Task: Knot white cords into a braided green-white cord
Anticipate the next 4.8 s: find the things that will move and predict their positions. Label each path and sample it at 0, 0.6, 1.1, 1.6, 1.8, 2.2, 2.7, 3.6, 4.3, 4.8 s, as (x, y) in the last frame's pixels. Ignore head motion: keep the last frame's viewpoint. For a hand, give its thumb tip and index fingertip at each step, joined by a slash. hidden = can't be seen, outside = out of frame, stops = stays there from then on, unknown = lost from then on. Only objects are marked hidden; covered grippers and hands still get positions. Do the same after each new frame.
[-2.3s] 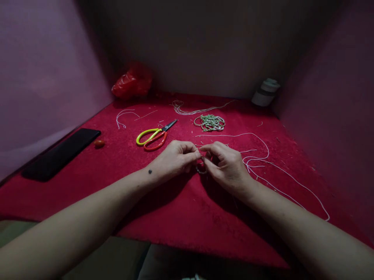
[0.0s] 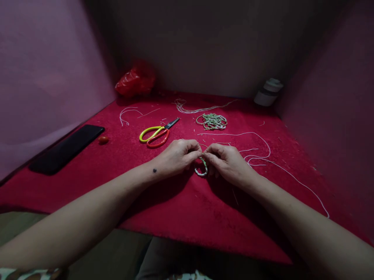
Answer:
braided green-white cord loop: (202, 166) (205, 169) (205, 165) (204, 163) (205, 168) (198, 173) (194, 174) (209, 153) (205, 150) (204, 146)
left hand: (202, 153)/(200, 160) (199, 160)/(197, 165) (199, 158)/(197, 163) (199, 144)/(201, 148) (200, 141)/(196, 150) (202, 148)/(192, 156) (202, 149)/(189, 156) (197, 138)/(196, 135) (206, 152)/(202, 158) (203, 151)/(203, 154)
right hand: (205, 155)/(205, 163) (210, 158)/(213, 163) (212, 155)/(211, 155) (215, 151)/(215, 152) (211, 153)/(210, 157) (207, 158)/(207, 163) (206, 160)/(207, 165) (216, 143)/(213, 145) (212, 144)/(210, 146) (203, 150)/(201, 149)

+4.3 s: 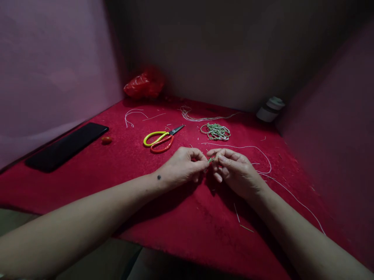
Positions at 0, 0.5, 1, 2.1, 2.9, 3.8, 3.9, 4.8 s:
braided green-white cord loop: (212, 162) (209, 157) (210, 160) (209, 161) (208, 169) (209, 169) (209, 168) (212, 164)
short white cord: hidden hidden hidden hidden hidden (200, 168) (200, 169) (196, 144)
left hand: (212, 164)/(208, 169) (208, 162)/(208, 165) (209, 164)/(208, 169) (206, 160)/(206, 160) (208, 160)/(206, 165) (209, 160)/(205, 167) (209, 160)/(205, 168) (189, 128)/(183, 133)
right hand: (219, 157)/(217, 158) (209, 162)/(206, 160) (211, 160)/(209, 163) (211, 163)/(209, 162) (208, 163)/(206, 171) (208, 165)/(207, 170) (208, 166)/(208, 170) (213, 162)/(213, 166)

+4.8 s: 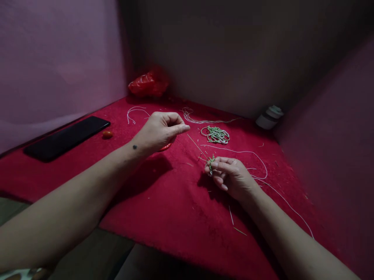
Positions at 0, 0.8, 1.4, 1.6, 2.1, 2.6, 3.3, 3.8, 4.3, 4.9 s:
braided green-white cord loop: (210, 166) (207, 166) (207, 165) (211, 162) (224, 154) (224, 153) (226, 154) (222, 158) (227, 154) (220, 157)
yellow and red handled scissors: (164, 146) (164, 146) (166, 140) (167, 138) (160, 131) (168, 130) (188, 168) (187, 168) (180, 174) (188, 181)
short white cord: (196, 145) (185, 147) stops
left hand: (191, 128)/(184, 133) (185, 136)/(188, 137) (180, 130)/(184, 130) (168, 137)/(168, 138) (152, 136)/(150, 137) (162, 143)/(161, 144) (177, 171)/(174, 176) (174, 171)/(174, 174) (166, 177)/(166, 176) (222, 159)/(218, 156)
right hand: (212, 163)/(211, 168) (209, 167)/(206, 169) (209, 167)/(207, 168) (211, 162)/(211, 163) (228, 153)/(225, 153) (229, 152)/(226, 152) (228, 155)/(224, 153) (226, 158)/(222, 155) (232, 153)/(230, 153) (227, 159)/(225, 158)

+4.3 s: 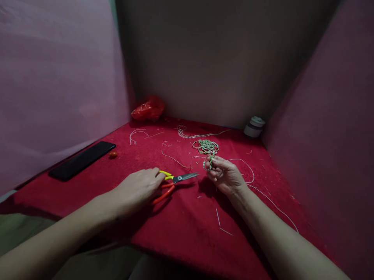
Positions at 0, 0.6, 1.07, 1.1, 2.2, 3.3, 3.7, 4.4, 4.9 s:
braided green-white cord loop: (209, 163) (202, 165) (198, 168) (198, 169) (196, 173) (193, 176) (193, 190) (190, 189) (193, 179)
left hand: (160, 187)/(161, 187) (202, 166)/(201, 164) (194, 164)/(195, 161) (194, 164)/(195, 162) (194, 167)/(196, 172) (196, 164)/(196, 165) (199, 167)/(201, 169) (203, 170)/(204, 171) (195, 164)/(195, 163)
right hand: (213, 161)/(212, 161) (207, 166)/(206, 165) (204, 166)/(200, 157) (204, 167)/(199, 158) (200, 168)/(202, 169) (200, 170)/(200, 172) (195, 178)/(197, 181) (193, 178)/(195, 184) (200, 170)/(202, 172)

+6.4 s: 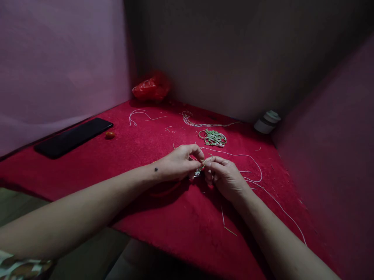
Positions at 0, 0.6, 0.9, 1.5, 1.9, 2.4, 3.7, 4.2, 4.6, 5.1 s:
braided green-white cord loop: (198, 171) (202, 169) (205, 168) (207, 170) (206, 172) (206, 171) (206, 171) (206, 170) (203, 171) (201, 172)
left hand: (202, 164)/(205, 161) (203, 166)/(203, 165) (204, 163)/(202, 158) (207, 162)/(208, 167) (207, 162)/(207, 168) (203, 163)/(203, 164) (203, 160)/(204, 161) (200, 160)/(201, 159) (200, 159)/(203, 158) (203, 160)/(201, 163)
right hand: (206, 162)/(205, 165) (205, 160)/(205, 164) (206, 159)/(205, 163) (207, 159)/(206, 161) (207, 159)/(207, 161) (210, 158)/(211, 160) (210, 160)/(212, 161) (211, 160)/(213, 161) (209, 161)/(211, 161) (213, 162)/(217, 161)

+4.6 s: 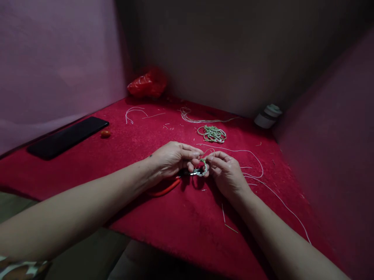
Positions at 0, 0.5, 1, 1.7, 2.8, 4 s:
left hand: (198, 156)/(202, 155) (201, 157)/(200, 160) (205, 159)/(204, 158) (208, 160)/(204, 159) (204, 156)/(201, 156) (207, 155)/(202, 158)
right hand: (208, 158)/(210, 158) (212, 159)/(216, 158) (212, 157)/(215, 155) (209, 160)/(214, 158) (211, 157)/(215, 157) (202, 160)/(203, 160)

